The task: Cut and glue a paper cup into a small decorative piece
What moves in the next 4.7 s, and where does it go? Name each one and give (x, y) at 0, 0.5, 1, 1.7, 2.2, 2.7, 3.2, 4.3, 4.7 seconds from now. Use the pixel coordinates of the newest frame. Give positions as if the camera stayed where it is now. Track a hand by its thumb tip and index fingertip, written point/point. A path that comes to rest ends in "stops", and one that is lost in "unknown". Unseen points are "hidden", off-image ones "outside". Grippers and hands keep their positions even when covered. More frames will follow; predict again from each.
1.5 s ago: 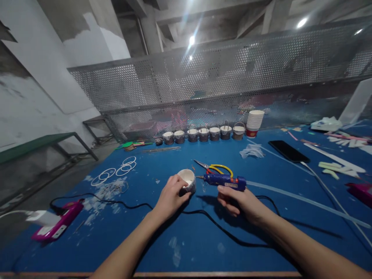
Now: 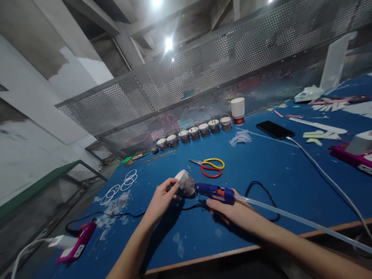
dark patterned paper cup: (185, 184) (188, 184) (189, 182) (189, 182) (181, 168) stops
blue hot glue gun: (216, 193) (218, 194) (222, 192) (262, 172) (251, 152) (228, 144) hidden hidden (230, 153)
left hand: (181, 184)/(182, 186) (190, 192)/(191, 187) (193, 191)/(191, 192) (191, 187)/(187, 167) (188, 168)/(173, 156) (193, 190)/(193, 181) (215, 207)/(218, 203) (190, 193)/(195, 202) (159, 171)/(157, 183)
right hand: (205, 201)/(214, 210) (208, 202)/(216, 210) (210, 199)/(218, 211) (247, 178)/(253, 189) (256, 158)/(253, 158) (224, 147)/(224, 144) unknown

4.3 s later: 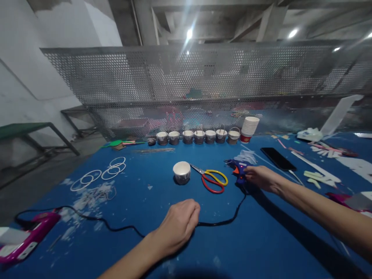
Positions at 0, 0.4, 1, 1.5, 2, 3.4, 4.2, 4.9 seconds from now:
red and yellow scissors: (211, 178) (211, 178) (208, 181) (198, 156) (200, 155) (200, 155) (200, 155) (196, 154)
thin silver strip: hidden hidden hidden hidden hidden (168, 151) (157, 156) (141, 175)
left hand: (195, 208)/(197, 219) (162, 172)/(156, 185) (184, 178)/(176, 158) (187, 180)/(179, 161) (184, 188)/(176, 164) (150, 161)/(155, 163) (135, 161)/(140, 158) (142, 167)/(140, 161)

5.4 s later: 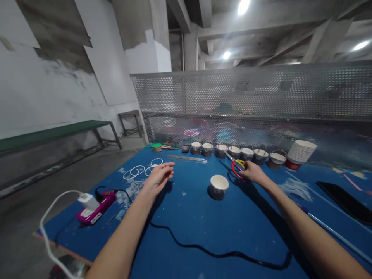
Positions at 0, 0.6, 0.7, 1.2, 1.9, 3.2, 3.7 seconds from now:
red and yellow scissors: (237, 165) (202, 195) (199, 193) (191, 189) (179, 198) (241, 178) (249, 184)
thin silver strip: (178, 174) (173, 170) (172, 169) (172, 174) (164, 183) (178, 191) (198, 194)
left hand: (174, 169)/(175, 165) (174, 170)/(173, 168) (175, 170)/(173, 170) (173, 178)/(172, 177) (165, 188)/(162, 191) (179, 163)/(177, 162) (195, 164)/(191, 163)
right hand: (235, 169)/(238, 167) (188, 199)/(195, 188) (185, 196)/(192, 186) (177, 193)/(186, 186) (167, 201)/(177, 198) (238, 178)/(239, 174) (216, 190)/(216, 165)

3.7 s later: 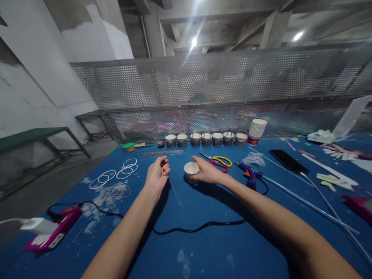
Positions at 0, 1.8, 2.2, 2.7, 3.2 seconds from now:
dark patterned paper cup: (191, 172) (197, 161) stops
right hand: (191, 178)/(190, 155) (210, 239)/(212, 253) (147, 182)/(141, 185) (155, 173)/(156, 174) (171, 185)/(173, 185)

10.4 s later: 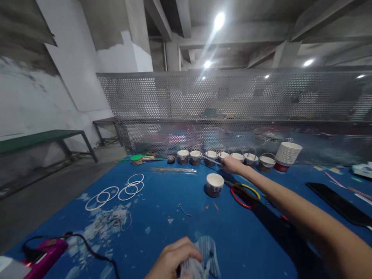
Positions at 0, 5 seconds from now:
bunch of translucent strips: (201, 260) (197, 249)
left hand: (196, 272)/(203, 268) (191, 256)/(197, 250)
right hand: (217, 167)/(217, 163) (186, 150)/(188, 146)

